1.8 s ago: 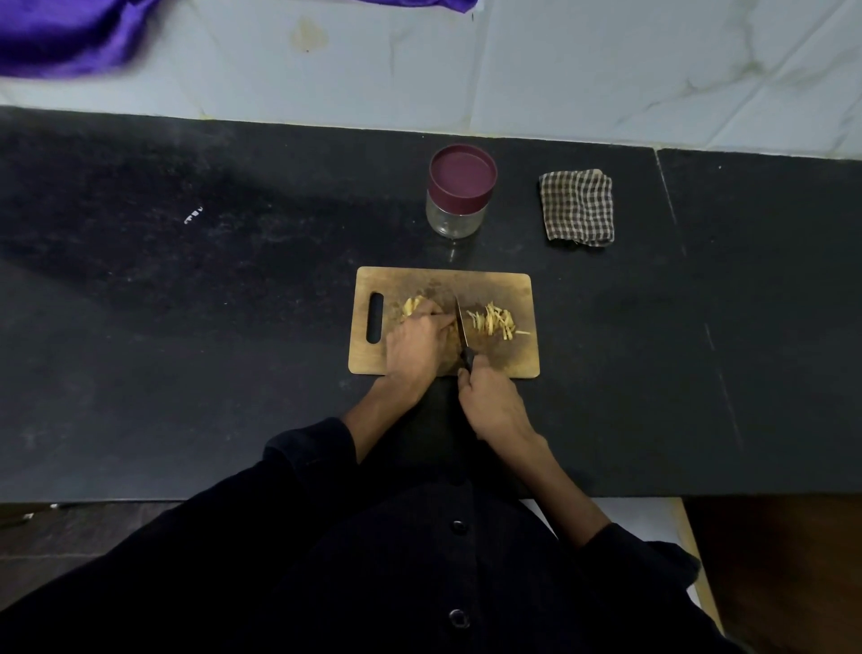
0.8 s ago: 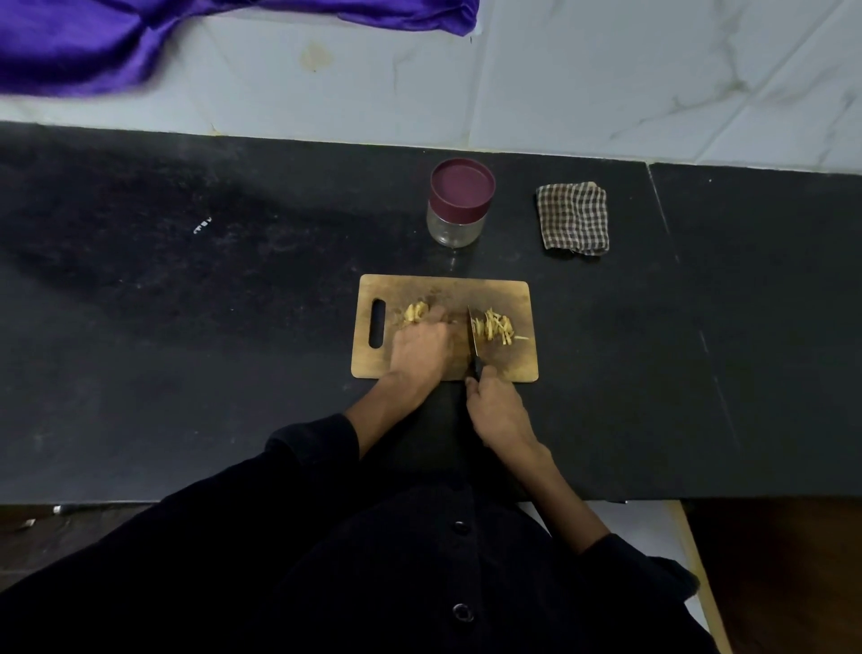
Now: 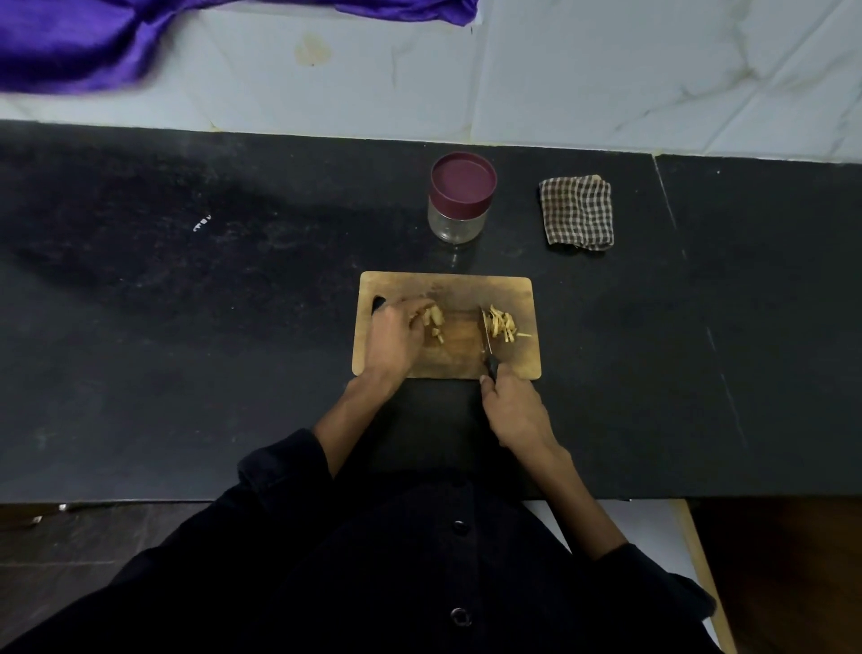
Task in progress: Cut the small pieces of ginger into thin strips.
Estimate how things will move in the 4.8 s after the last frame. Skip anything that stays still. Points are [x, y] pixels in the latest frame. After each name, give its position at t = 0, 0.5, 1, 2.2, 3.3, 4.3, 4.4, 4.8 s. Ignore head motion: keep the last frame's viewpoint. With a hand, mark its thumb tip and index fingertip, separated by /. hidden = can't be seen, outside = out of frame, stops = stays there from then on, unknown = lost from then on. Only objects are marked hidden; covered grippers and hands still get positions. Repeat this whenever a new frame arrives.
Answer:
left hand: [412, 318]/[426, 298] [401, 314]/[410, 298] [422, 318]/[416, 301] [456, 308]/[462, 307] [445, 327]/[447, 317] [451, 319]/[460, 315] stops

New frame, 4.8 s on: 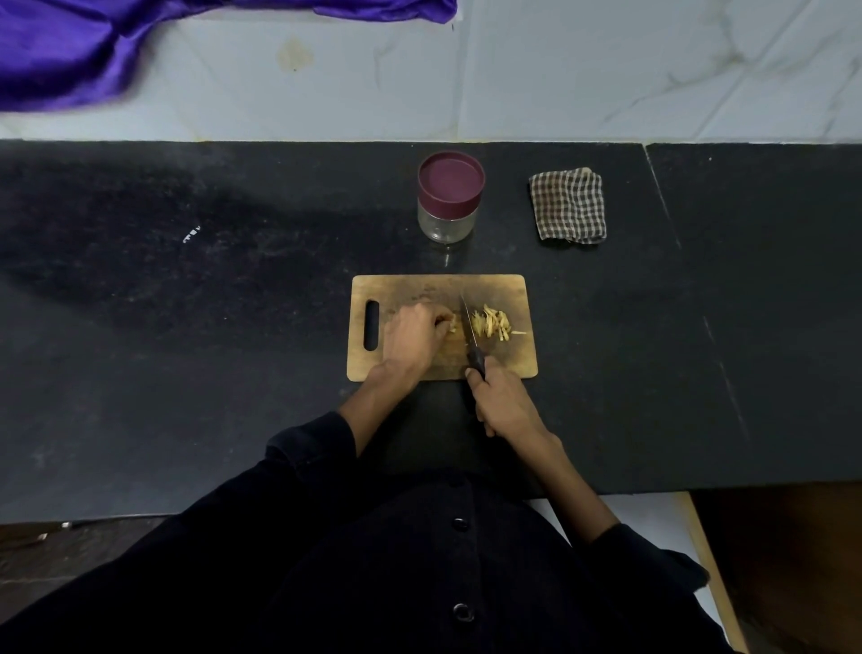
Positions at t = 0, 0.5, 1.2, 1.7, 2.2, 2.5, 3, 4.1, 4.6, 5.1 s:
right hand: [469, 367]/[472, 377] [468, 357]/[471, 363] [459, 353]/[464, 364] [456, 351]/[461, 364] [460, 382]/[468, 391] [467, 373]/[471, 383] [454, 357]/[460, 369] [474, 374]/[479, 383] [454, 358]/[461, 368] [452, 357]/[460, 365]

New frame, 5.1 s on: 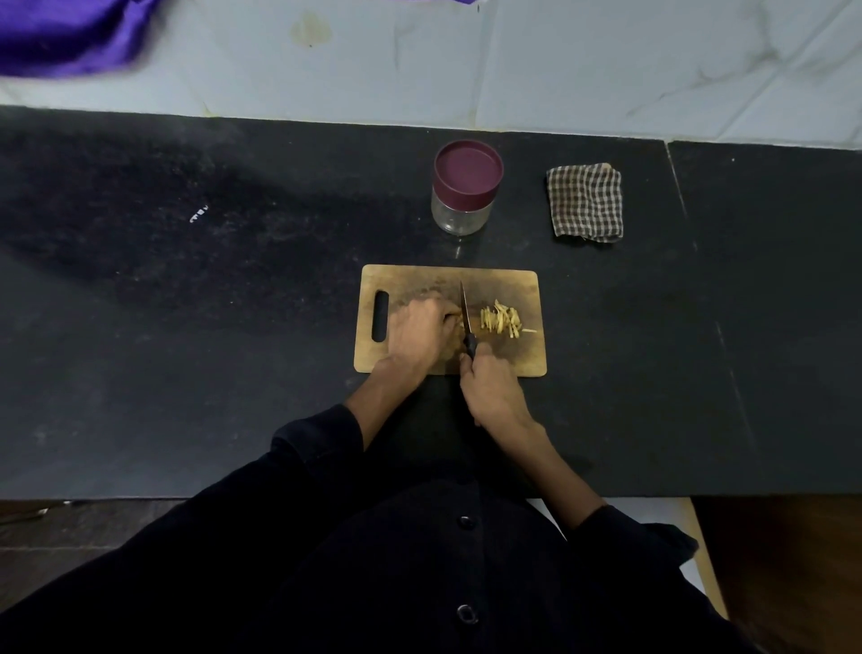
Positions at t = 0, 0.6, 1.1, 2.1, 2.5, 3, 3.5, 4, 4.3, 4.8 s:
small black-handled knife: [467, 329] [474, 350] [482, 340] [467, 334] [466, 336] [485, 347] [469, 335] stops
right hand: [461, 353]/[468, 361] [468, 376]/[475, 386] [473, 366]/[477, 377] [462, 358]/[467, 366] [460, 365]/[466, 371] [476, 372]/[480, 385] [462, 359]/[468, 367] stops

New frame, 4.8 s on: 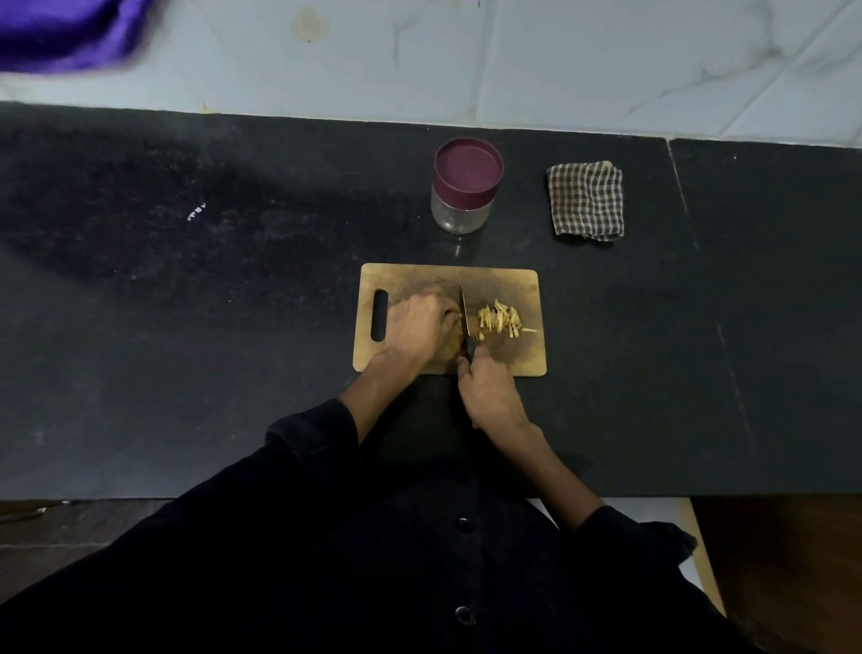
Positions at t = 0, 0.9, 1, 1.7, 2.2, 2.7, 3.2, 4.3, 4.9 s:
small black-handled knife: [466, 332] [464, 323] [463, 328] [482, 343] [488, 345] [494, 343] [501, 342] [477, 321] [476, 319]
left hand: [448, 309]/[453, 309] [448, 309]/[454, 308] [449, 308]/[454, 308] [445, 312]/[453, 301] [440, 309]/[448, 297] [448, 309]/[459, 294] [461, 308]/[482, 294] [405, 307]/[414, 295] [425, 300]/[427, 293]
right hand: [460, 357]/[464, 364] [458, 348]/[462, 355] [459, 353]/[463, 362] [471, 367]/[475, 381] [480, 370]/[486, 382] [496, 370]/[503, 369] [503, 370]/[512, 361] [481, 341]/[478, 340] [480, 340]/[477, 340]

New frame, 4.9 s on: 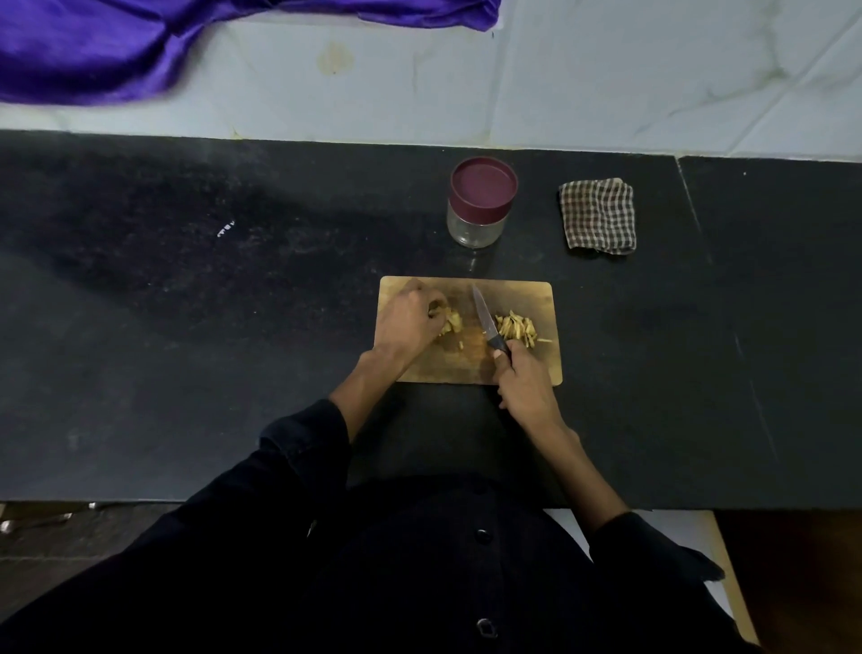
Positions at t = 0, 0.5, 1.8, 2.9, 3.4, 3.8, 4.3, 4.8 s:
small black-handled knife: [492, 329] [491, 330] [501, 331] [497, 356] [499, 357] [500, 356] [493, 363] [495, 355]
small ginger slice: hidden [443, 315] [474, 327] stops
left hand: [442, 311]/[444, 304] [442, 315]/[446, 310] [458, 320]/[469, 311] [466, 319]/[470, 311] [471, 316]/[474, 315] [472, 316]/[476, 314] [469, 332]/[472, 325] [466, 333]/[473, 316]
right hand: [496, 349]/[493, 350] [497, 350]/[493, 348] [506, 353]/[501, 356] [505, 374]/[502, 378] [504, 374]/[501, 376] [504, 374]/[501, 374] [496, 383]/[496, 381] [497, 377]/[497, 374]

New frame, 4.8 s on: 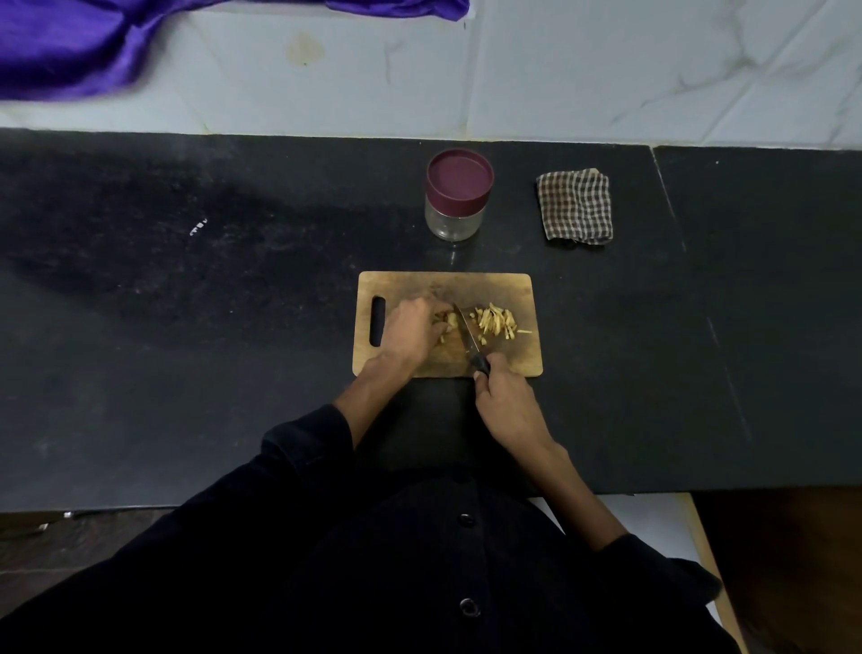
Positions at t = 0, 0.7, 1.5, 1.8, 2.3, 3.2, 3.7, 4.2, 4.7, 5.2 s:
small black-handled knife: [475, 347] [473, 339] [462, 330] [462, 334] [479, 350] [461, 337] [480, 352] [476, 345] [468, 342] [468, 340]
right hand: [477, 369]/[478, 366] [468, 359]/[471, 360] [461, 356]/[467, 354] [462, 364]/[468, 360] [473, 372]/[478, 379] [460, 366]/[467, 363] [476, 377]/[482, 387] [471, 369]/[476, 378] [464, 367]/[470, 373] [462, 365]/[468, 373]

